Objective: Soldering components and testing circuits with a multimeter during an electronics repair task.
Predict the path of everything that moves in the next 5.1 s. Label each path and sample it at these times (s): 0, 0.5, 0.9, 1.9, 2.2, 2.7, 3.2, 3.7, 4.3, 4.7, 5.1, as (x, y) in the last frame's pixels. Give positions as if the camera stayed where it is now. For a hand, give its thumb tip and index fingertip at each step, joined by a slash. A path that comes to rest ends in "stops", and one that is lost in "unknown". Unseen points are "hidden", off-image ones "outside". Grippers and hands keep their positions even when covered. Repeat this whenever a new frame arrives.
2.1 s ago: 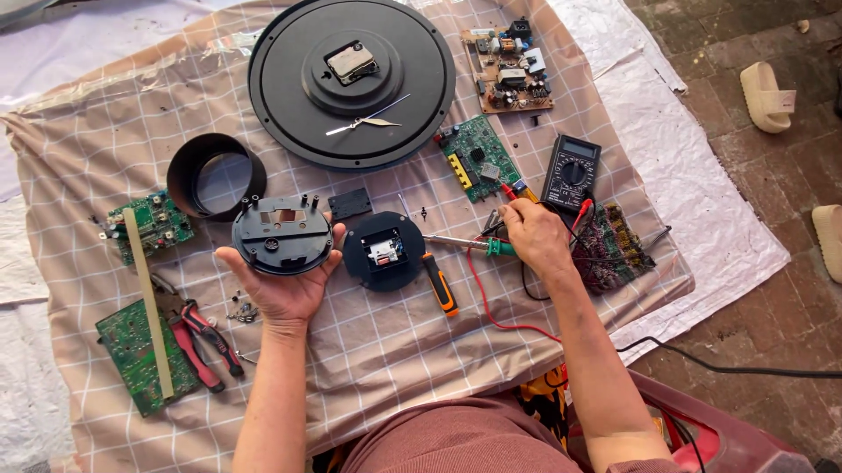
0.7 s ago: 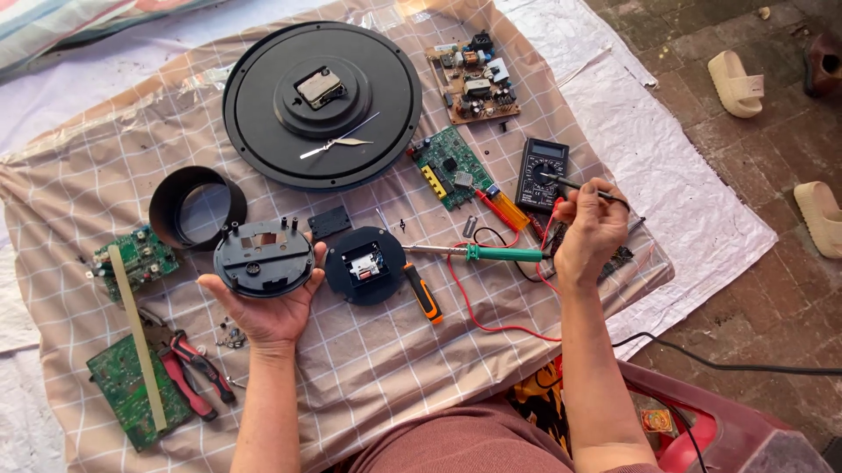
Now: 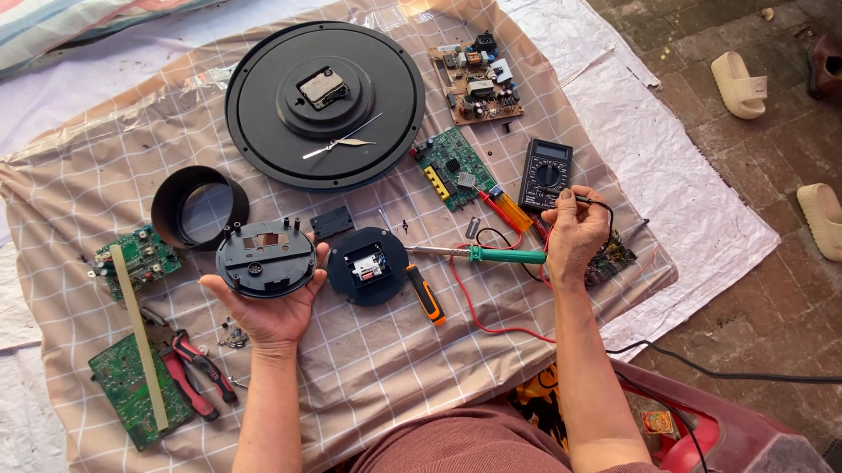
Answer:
black multimeter probe: (568, 197) (564, 198) (551, 192) (419, 254) (416, 255) (416, 254) (414, 254) stops
right hand: (570, 190)/(575, 189) (569, 189)/(573, 190) (550, 187)/(550, 190) (422, 241)/(425, 250) (417, 242)/(420, 250) (416, 244)/(419, 249) (414, 244)/(416, 248) (410, 241)/(411, 246) (417, 233)/(417, 242) (416, 242)/(419, 247) (411, 243)/(413, 248)

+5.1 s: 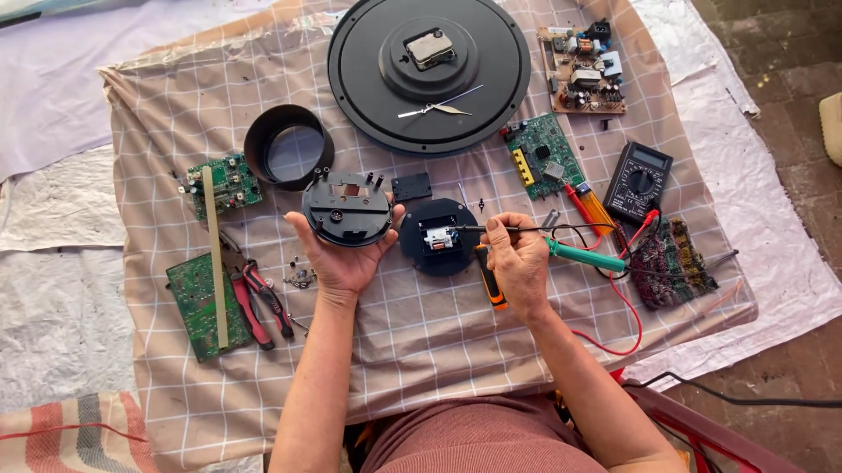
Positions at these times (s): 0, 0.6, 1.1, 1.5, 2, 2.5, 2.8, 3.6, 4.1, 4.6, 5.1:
black multimeter probe: (485, 229) (484, 231) (488, 229) (492, 236) (487, 237) (486, 238) (486, 237) (486, 236) (501, 248) (504, 255) (495, 281)
orange and black screwdriver: (489, 275) (489, 275) (489, 275) (489, 275) (489, 275) (489, 275) (489, 275) (489, 275) (489, 275) (504, 257) (502, 262)
right hand: (491, 219)/(490, 224) (482, 220)/(483, 225) (497, 218)/(495, 225) (496, 226)/(495, 233) (488, 228)/(490, 234) (496, 224)/(494, 232) (497, 221)/(495, 229) (497, 223)/(495, 230) (517, 236)/(513, 242) (525, 252)/(520, 253) (511, 273)/(506, 275)

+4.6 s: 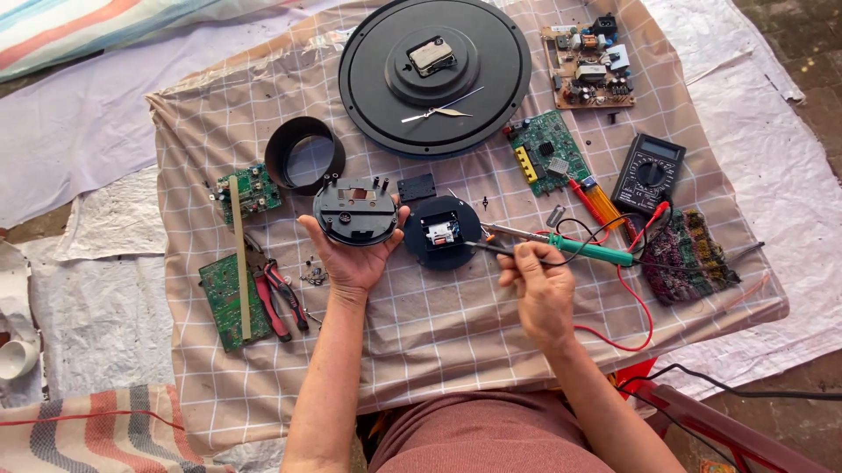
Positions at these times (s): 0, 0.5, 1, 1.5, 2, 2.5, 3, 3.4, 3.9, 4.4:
round black plastic clock cover: (357, 212) (354, 213) (332, 225) (356, 221) (348, 221) stops
black multimeter probe: (503, 251) (496, 277) (495, 279) (494, 278) (495, 277) (492, 277) (488, 263) (472, 262) (474, 255) (468, 257)
left hand: (300, 220)/(365, 186) (302, 220)/(367, 187) (332, 232)/(326, 201) (397, 246)/(354, 199) (453, 270)/(416, 235) (454, 253)/(414, 214) stops
right hand: (524, 247)/(519, 249) (512, 268)/(507, 271) (513, 272)/(506, 272) (512, 271)/(505, 272) (513, 270)/(505, 270) (513, 269)/(505, 270) (511, 268)/(505, 261) (478, 281)/(476, 260) (480, 271)/(476, 252) (472, 275)/(469, 259)

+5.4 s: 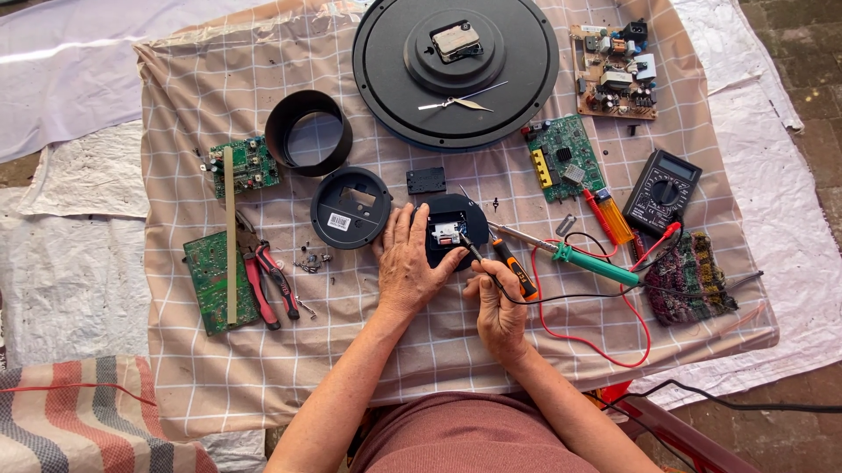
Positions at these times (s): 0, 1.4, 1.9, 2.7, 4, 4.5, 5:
black multimeter probe: (480, 261) (482, 257) (480, 257) (479, 258) (500, 261) (466, 345) (470, 355)
right hand: (486, 277)/(481, 262) (485, 275)/(482, 257) (482, 275)/(477, 257) (479, 276)/(475, 259) (509, 273)/(502, 259) (477, 340)/(466, 333) (481, 353)/(476, 346)

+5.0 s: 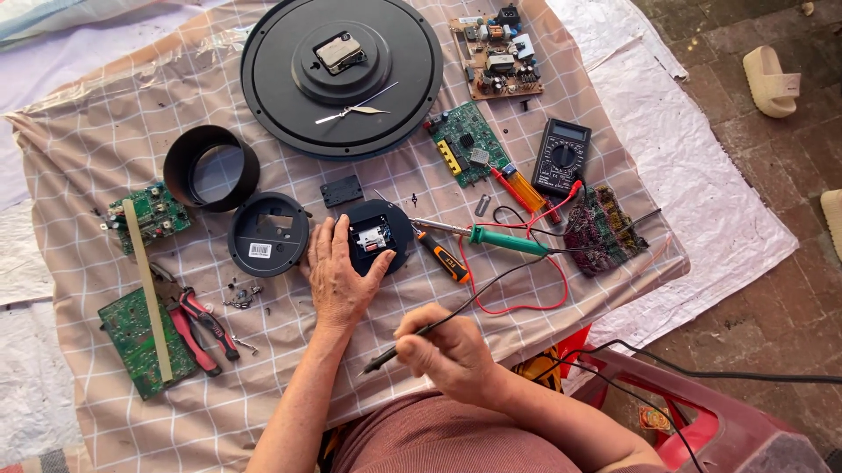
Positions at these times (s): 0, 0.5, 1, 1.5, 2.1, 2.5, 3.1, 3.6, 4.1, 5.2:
black multimeter probe: (396, 348) (436, 306) (439, 302) (431, 306) (439, 301) (464, 290) (461, 288) (435, 292) (434, 298) (445, 293)
green-handled soldering iron: (483, 235) (483, 235) (483, 235) (481, 235) (545, 227) (590, 243) (591, 252) (560, 220) (512, 228) (550, 214)
left hand: (388, 254)/(341, 218) (382, 250)/(360, 226) (440, 240)/(446, 224) (459, 241)/(462, 229) (522, 210)/(524, 215) (586, 221)/(581, 225) (555, 217)/(561, 220) (520, 199)/(522, 193) (473, 208)/(476, 199) (527, 198)/(527, 198)
right hand: (405, 343)/(401, 338) (441, 294)/(438, 301) (443, 291)/(442, 296) (434, 299)/(435, 300) (447, 294)/(441, 303) (456, 288)/(449, 290) (453, 289)/(448, 296) (448, 290)/(442, 294) stops

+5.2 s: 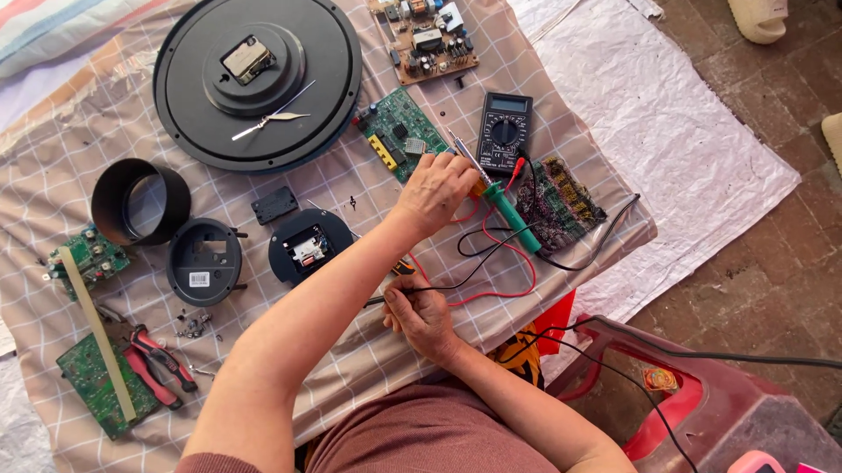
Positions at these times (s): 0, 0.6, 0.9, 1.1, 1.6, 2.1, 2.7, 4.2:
black multimeter probe: (391, 296) (394, 295) (389, 299) (386, 303) (370, 331) (337, 259) (373, 219) (344, 214)
red multimeter probe: hidden hidden (433, 180) (472, 205) (265, 232) (226, 288) (239, 282) (234, 271)
orange and black screwdriver: (401, 267) (401, 267) (401, 267) (401, 267) (401, 267) (401, 267) (397, 199) (404, 212)
left hand: (468, 182)/(468, 182) (460, 194)/(457, 195) (455, 201)/(452, 202) (463, 202)/(467, 195) (284, 229)/(285, 214) (231, 292)/(232, 281) (248, 285)/(245, 274) (234, 269)/(241, 263)
right hand: (388, 292)/(388, 294) (394, 292)/(392, 293) (395, 292)/(393, 294) (394, 296)/(391, 297) (385, 329)/(382, 323) (356, 230)/(349, 244) (390, 203)/(382, 213) (357, 186)/(355, 202)

